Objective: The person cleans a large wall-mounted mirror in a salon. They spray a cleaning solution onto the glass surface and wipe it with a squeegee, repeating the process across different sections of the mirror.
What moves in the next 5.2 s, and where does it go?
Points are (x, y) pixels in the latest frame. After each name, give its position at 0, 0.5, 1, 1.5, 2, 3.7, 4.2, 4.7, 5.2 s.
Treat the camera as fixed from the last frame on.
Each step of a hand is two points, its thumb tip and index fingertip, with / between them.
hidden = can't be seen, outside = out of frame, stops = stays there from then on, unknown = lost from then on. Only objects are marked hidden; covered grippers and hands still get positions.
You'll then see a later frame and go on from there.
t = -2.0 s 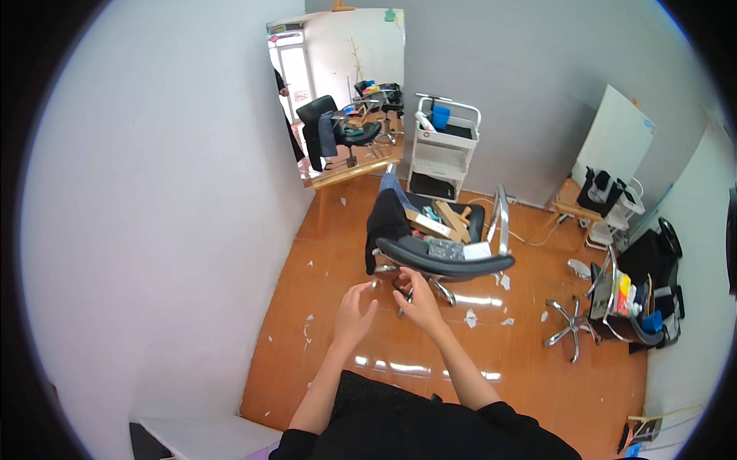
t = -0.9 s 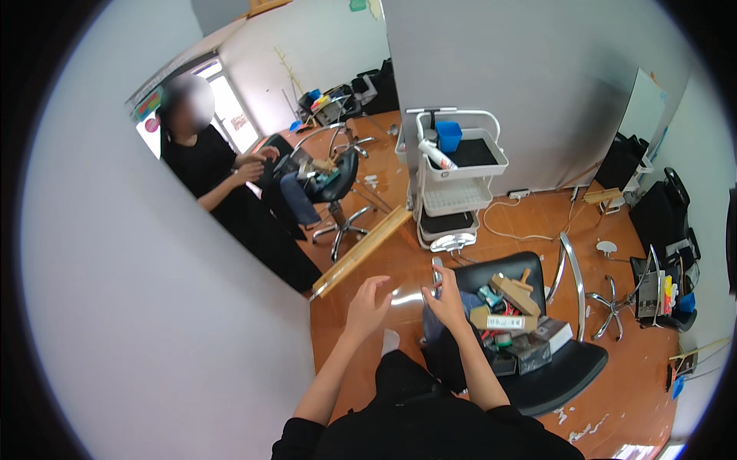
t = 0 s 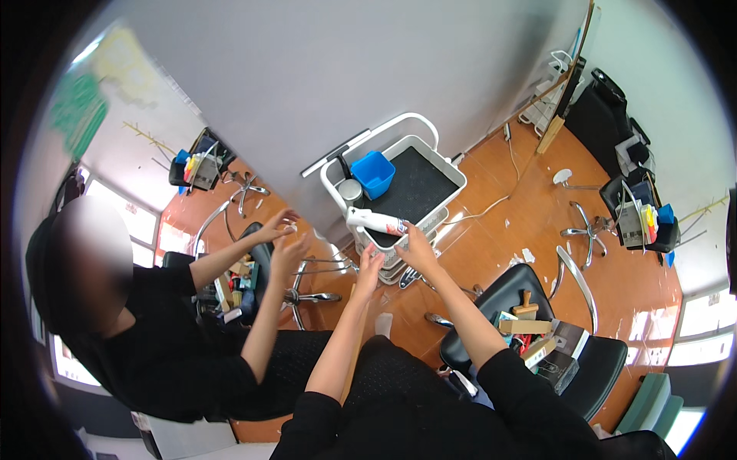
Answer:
white spray bottle: (378, 222) (374, 213) (395, 175) (387, 167) (408, 160) (319, 316) (353, 373) (374, 336) (337, 450)
black-handled squeegee: (340, 156) (340, 156) (340, 156) (342, 157) (337, 129) (172, 440) outside outside outside
left hand: (381, 254)/(372, 242) (376, 228)/(373, 224) (358, 185)/(345, 176) (348, 170)/(341, 173) (344, 145)/(339, 145) (222, 418)/(192, 385) outside/(202, 438) outside/(190, 441) outside
right hand: (396, 247)/(406, 223) (384, 230)/(386, 210) (389, 172)/(403, 169) (378, 167)/(381, 159) (425, 139)/(409, 142) (296, 285)/(291, 246) (324, 357)/(306, 333) (365, 312)/(360, 284) (311, 442)/(287, 438)

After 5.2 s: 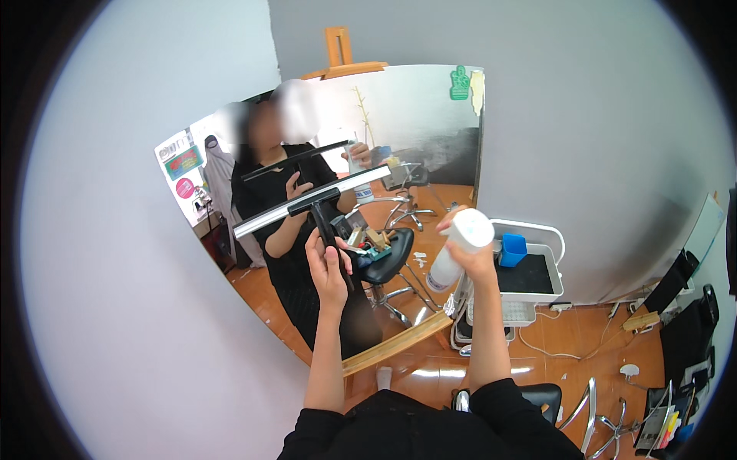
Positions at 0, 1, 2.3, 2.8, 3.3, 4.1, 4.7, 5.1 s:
white spray bottle: (457, 251) (341, 283) (365, 281) (402, 260) (431, 225) (411, 147) (413, 140) (414, 149)
black-handled squeegee: (318, 210) (208, 269) (317, 232) (387, 204) (436, 171) (466, 81) (454, 76) (452, 77)
left hand: (329, 247)/(323, 226) (229, 302)/(223, 281) (364, 316)/(354, 273) (417, 293)/(413, 254) (438, 253)/(437, 224) (430, 163)/(431, 150) (433, 152)/(427, 142) (436, 161)/(426, 150)
right hand: (448, 241)/(452, 223) (324, 288)/(330, 263) (339, 275)/(367, 253) (419, 256)/(404, 243) (444, 219)/(419, 216) (468, 113)/(471, 117) (463, 101)/(455, 116) (460, 101)/(454, 120)

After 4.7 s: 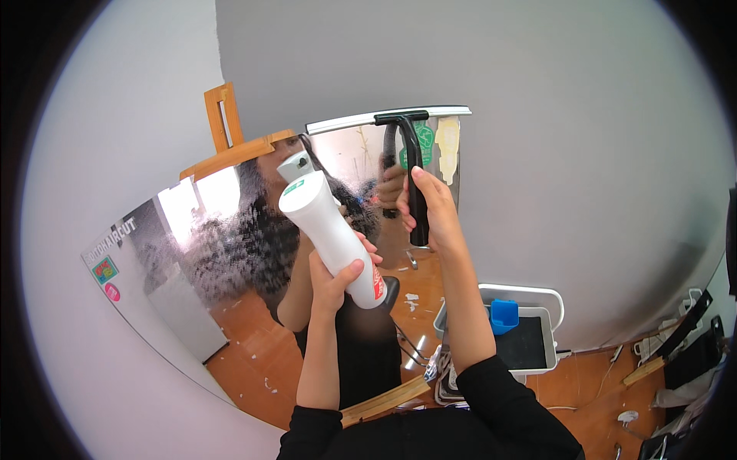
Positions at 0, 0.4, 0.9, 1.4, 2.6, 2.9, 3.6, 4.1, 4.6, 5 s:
white spray bottle: (335, 239) (333, 256) (338, 271) (341, 285) (244, 322) (235, 320) (237, 333) (219, 348) (181, 360) (167, 362)
black-handled squeegee: (407, 127) (403, 128) (404, 136) (404, 238) (276, 167) (278, 172) (314, 264) (304, 274) (181, 200) (191, 223)
left hand: (360, 261)/(360, 237) (362, 278)/(357, 250) (367, 291)/(360, 263) (371, 302)/(363, 277) (270, 340)/(267, 310) (259, 337)/(258, 311) (258, 348)/(258, 325) (240, 363)/(239, 340) (200, 374)/(197, 352) (182, 375)/(183, 351)
right hand: (419, 166)/(408, 189) (414, 167)/(406, 196) (414, 174)/(406, 202) (411, 269)/(408, 289) (292, 212)/(280, 214) (290, 216)/(288, 233) (321, 295)/(321, 313) (312, 309)/(308, 321) (184, 243)/(184, 255) (202, 260)/(211, 281)

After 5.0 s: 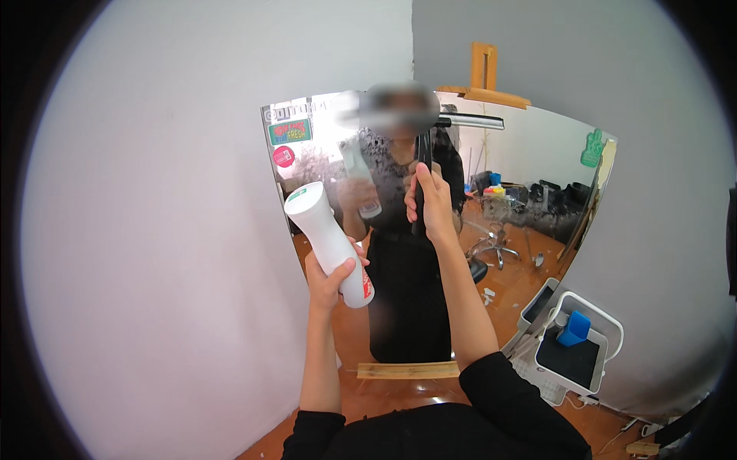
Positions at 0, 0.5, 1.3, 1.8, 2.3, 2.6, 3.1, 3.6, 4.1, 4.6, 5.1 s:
white spray bottle: (330, 244) (324, 248) (321, 230) (287, 229) (258, 244) (263, 248) (266, 247) (270, 240) (310, 231) (369, 221) (426, 222)
black-handled squeegee: (423, 131) (417, 205) (437, 133) (383, 109) (326, 148) (344, 205) (310, 191) (289, 164) (348, 159) (417, 171) (473, 176)
left hand: (351, 260)/(351, 240) (344, 264)/(345, 245) (341, 243)/(340, 226) (301, 242)/(307, 225) (270, 259)/(279, 243) (272, 263)/(284, 248) (278, 263)/(285, 248) (280, 253)/(291, 238) (325, 244)/(332, 229) (387, 238)/(389, 222) (445, 241)/(442, 223)
right hand: (422, 165)/(414, 187) (415, 236)/(409, 252) (435, 169)/(417, 170) (376, 144)/(362, 138) (322, 176)/(317, 185) (339, 235)/(337, 243) (324, 219)/(339, 213) (304, 174)/(320, 162) (369, 173)/(389, 165) (439, 188)/(453, 181) (495, 198)/(506, 189)

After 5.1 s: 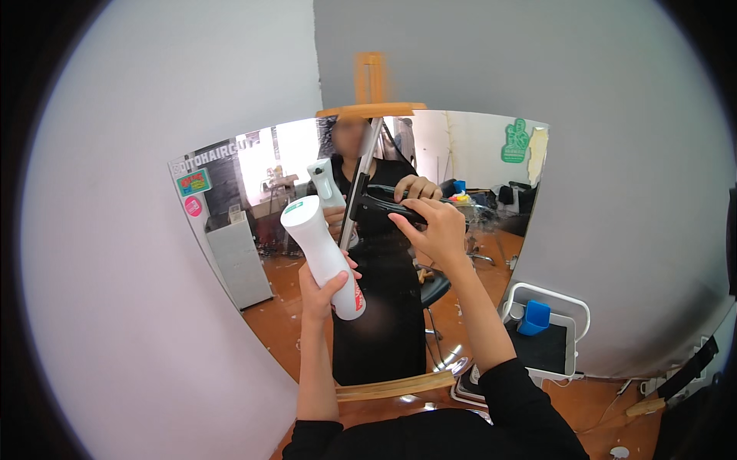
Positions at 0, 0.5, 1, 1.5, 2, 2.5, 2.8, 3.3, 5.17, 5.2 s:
white spray bottle: (325, 256) (386, 250) (436, 249) (438, 252) (414, 258) (361, 266) (321, 277) (251, 302) (205, 320) (205, 319)
black-handled squeegee: (368, 199) (460, 177) (508, 187) (503, 215) (529, 201) (486, 203) (431, 200) (330, 210) (215, 241) (218, 239)
left hand: (345, 273)/(344, 253) (407, 266)/(403, 248) (456, 267)/(451, 249) (458, 273)/(453, 253) (433, 282)/(432, 260) (378, 292)/(382, 267) (336, 301)/(344, 277) (267, 325)/(273, 299) (218, 334)/(225, 314) (218, 334)/(225, 314)
right hand: (395, 217)/(408, 205) (481, 199)/(488, 193) (518, 209)/(517, 214) (506, 239)/(485, 249) (538, 200)/(520, 196) (497, 200)/(473, 204) (437, 205)/(407, 210) (329, 220)/(305, 233) (223, 248)/(233, 239) (225, 248)/(236, 238)

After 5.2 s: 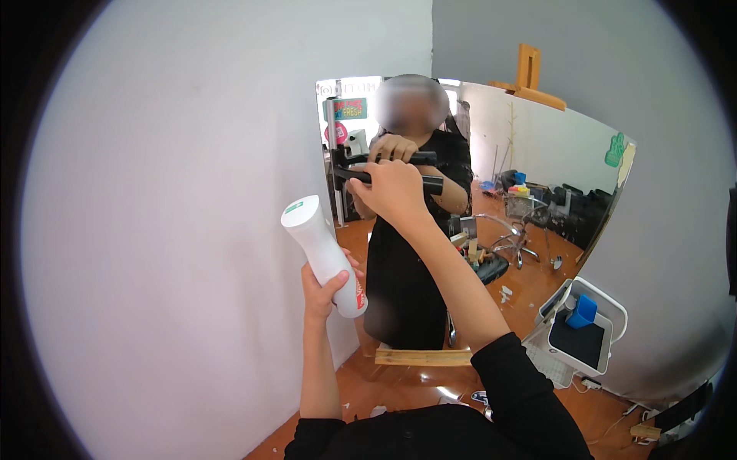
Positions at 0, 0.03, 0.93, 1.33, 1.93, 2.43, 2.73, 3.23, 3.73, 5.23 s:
white spray bottle: (325, 255) (325, 255) (434, 236) (469, 235) (503, 245) (511, 250) (506, 249) (437, 245) (381, 253) (300, 275)
black-handled squeegee: (346, 174) (350, 173) (502, 183) (554, 196) (576, 222) (593, 233) (606, 230) (576, 221) (524, 213) (366, 211)
left hand: (345, 271)/(346, 252) (345, 271)/(346, 252) (452, 254)/(448, 236) (485, 253)/(480, 238) (519, 263)/(512, 248) (527, 269)/(519, 253) (522, 267)/(515, 251) (454, 265)/(451, 247) (399, 273)/(400, 254) (317, 293)/(320, 274)
right hand: (356, 182)/(366, 176) (358, 183)/(369, 176) (515, 199)/(524, 194) (562, 212)/(567, 214) (578, 235)/(571, 243) (594, 249)/(581, 253) (608, 234)/(598, 233) (576, 224)/(563, 227) (522, 214)/(508, 220) (372, 226)/(389, 227)

